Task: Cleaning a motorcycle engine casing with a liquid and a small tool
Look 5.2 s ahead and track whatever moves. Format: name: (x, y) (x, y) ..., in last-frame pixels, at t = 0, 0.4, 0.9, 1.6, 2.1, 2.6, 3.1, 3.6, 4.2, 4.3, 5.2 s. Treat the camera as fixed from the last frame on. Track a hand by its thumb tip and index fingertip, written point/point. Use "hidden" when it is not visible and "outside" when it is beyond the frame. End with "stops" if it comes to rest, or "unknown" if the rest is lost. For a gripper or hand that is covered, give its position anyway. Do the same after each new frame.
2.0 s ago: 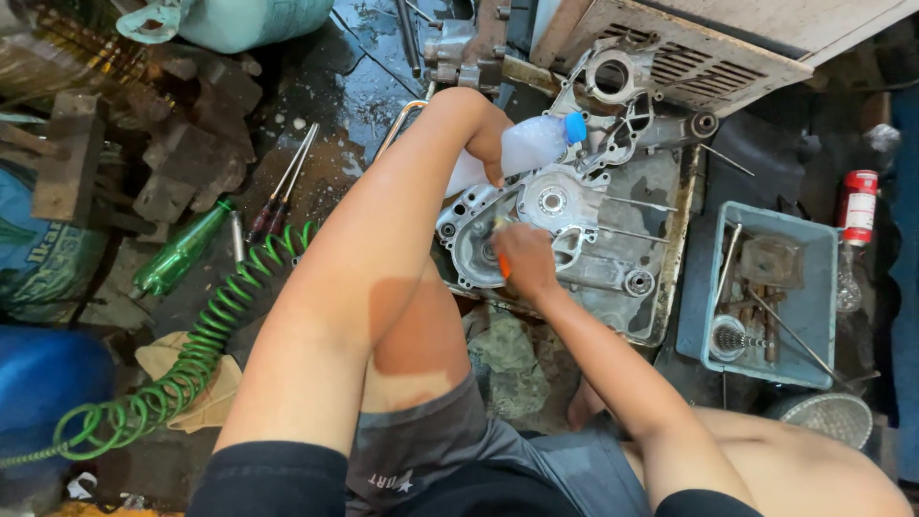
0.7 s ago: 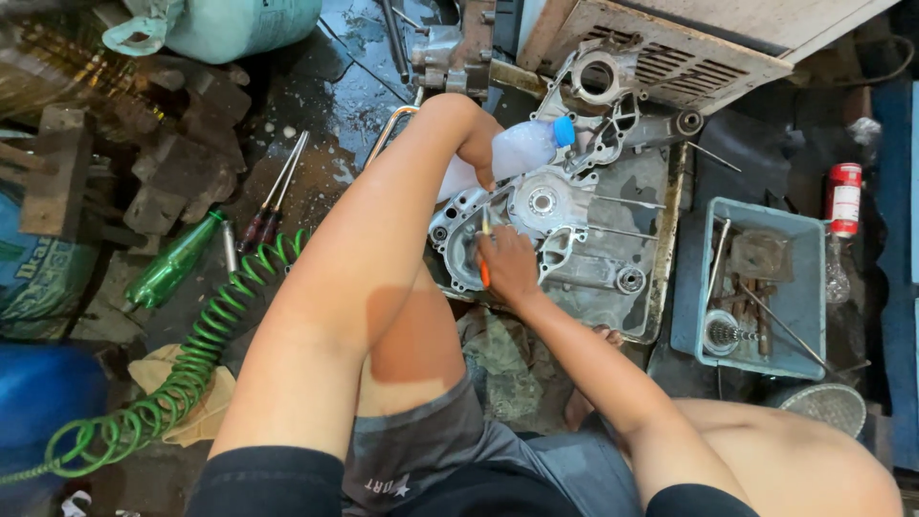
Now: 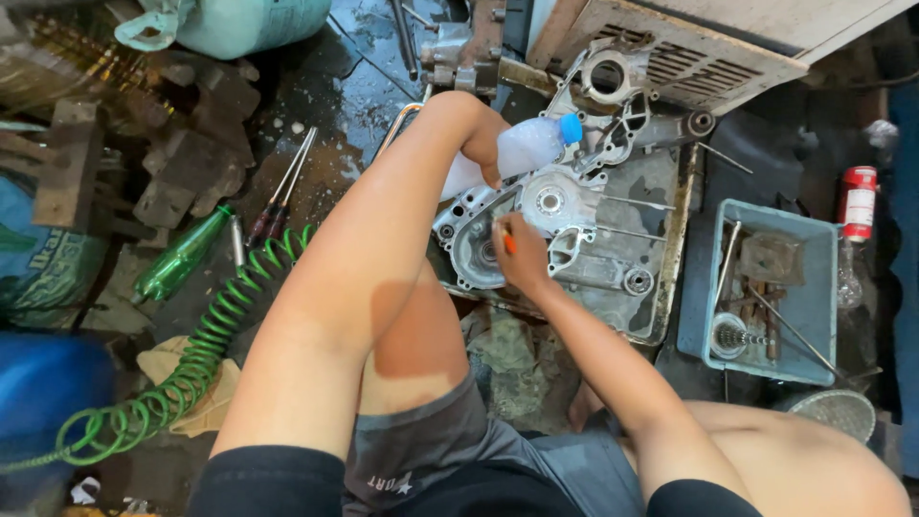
small orange-handled brush: (507, 238) (510, 243) (495, 258) (507, 261) (512, 265) (502, 260) (499, 262) (496, 260) (494, 258) (488, 252) (495, 232)
left hand: (486, 190)/(497, 167) (485, 188)/(496, 164) (481, 187)/(492, 165) (483, 188)/(490, 167) (479, 187)/(486, 167) (477, 191)/(484, 173) (476, 192)/(480, 173) (474, 194)/(477, 170) (476, 195)/(482, 173) stops
right hand: (497, 228)/(502, 225) (502, 243)/(508, 244) (502, 260)/(497, 250) (501, 264)/(503, 263) (511, 261)/(507, 252) (502, 263)/(498, 253) (496, 261)/(494, 252) (489, 261)/(490, 254) (483, 259)/(487, 255) (482, 260)/(488, 257) (480, 234)/(479, 248)

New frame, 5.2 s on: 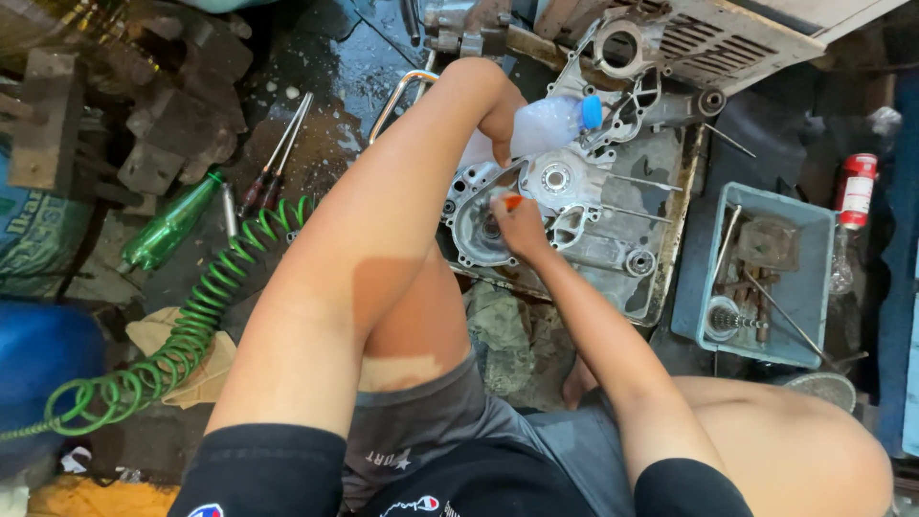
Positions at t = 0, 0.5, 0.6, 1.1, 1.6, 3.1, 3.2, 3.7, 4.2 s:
white plastic bottle with blue cap: (534, 128) (533, 127) (533, 127) (531, 127) (526, 139) (538, 150) (536, 140) (504, 145) (336, 110)
small orange-handled brush: (507, 204) (500, 208) (496, 208) (512, 204) (498, 213) (516, 215) (548, 214) (626, 204) (579, 172)
left hand: (497, 167)/(501, 143) (496, 167)/(500, 142) (494, 167)/(502, 140) (493, 168)/(496, 142) (484, 175)/(486, 153) (538, 167)/(538, 156) (491, 173)/(482, 150) (471, 174)/(484, 150) (343, 134)/(339, 88)
right hand: (492, 205)/(490, 219) (484, 206)/(484, 222) (478, 209)/(478, 222) (490, 202)/(481, 211) (490, 225)/(499, 236) (508, 223)/(529, 235) (538, 219)/(544, 225) (609, 195)/(602, 213) (558, 170)/(549, 172)

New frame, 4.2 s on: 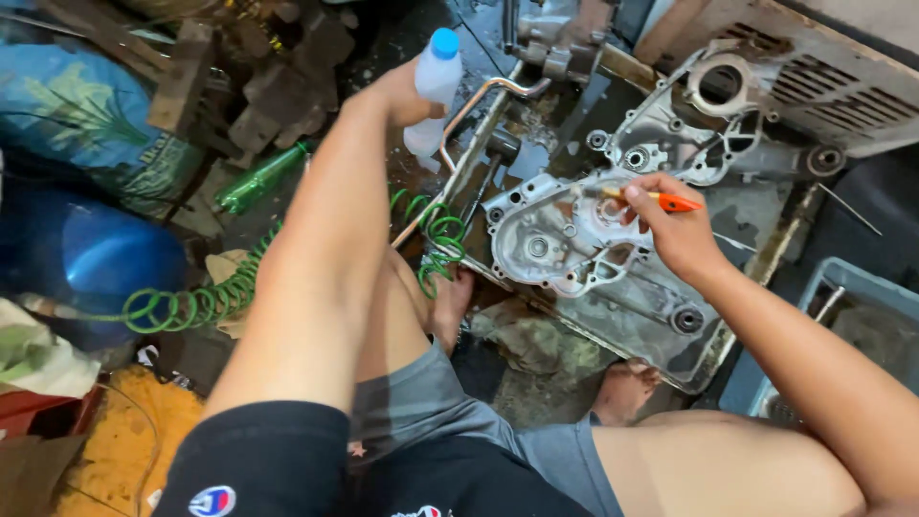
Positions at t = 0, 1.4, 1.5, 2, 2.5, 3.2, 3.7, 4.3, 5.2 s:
white plastic bottle with blue cap: (434, 92) (422, 132) stops
small orange-handled brush: (653, 200) (432, 203) (432, 203) (432, 203) (432, 203) (432, 203) (432, 203) (432, 203) hidden
air blow gun on green coiled hose: hidden (393, 247) (393, 243) (389, 222) (506, 249) (549, 303) (605, 299) (698, 309) (647, 304)
left hand: (435, 115)/(441, 72) (365, 214)/(352, 203) (366, 211)/(351, 200) (382, 205)/(375, 207) (520, 184)/(471, 179) (553, 131)/(518, 133) (535, 152)/(507, 148) (553, 165)/(528, 149) (509, 222)/(510, 201)
right hand: (632, 193)/(622, 193) (414, 257)/(404, 241) (416, 256)/(406, 241) (373, 249)/(406, 205) (495, 250)/(490, 242) (542, 303)/(528, 313) (606, 279)/(575, 283) (693, 286)/(657, 293) (637, 282)/(603, 292)

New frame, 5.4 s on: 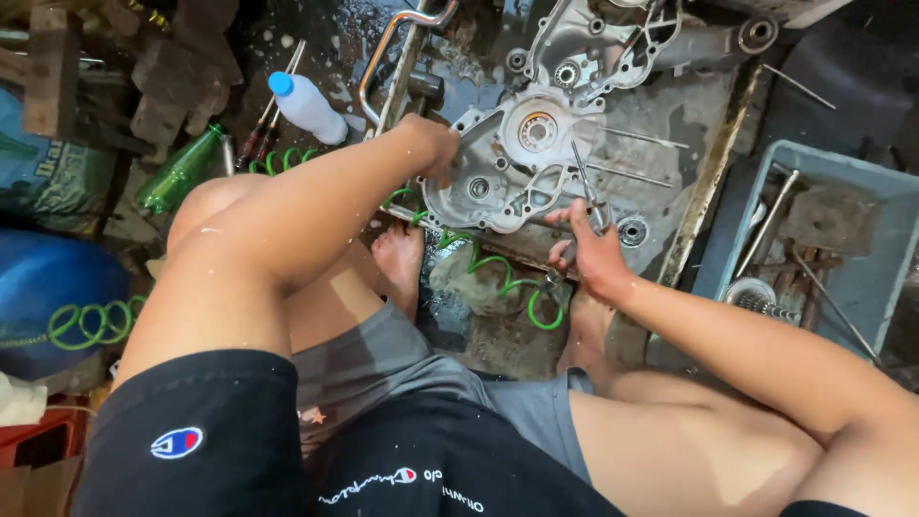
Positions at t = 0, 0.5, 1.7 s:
air blow gun on green coiled hose: (593, 211) (595, 217) (569, 176)
left hand: (436, 170)/(441, 145) (435, 169)/(438, 144) (435, 202)/(436, 152)
right hand: (578, 198)/(560, 218) (582, 201)/(567, 222) (557, 162)/(546, 186)

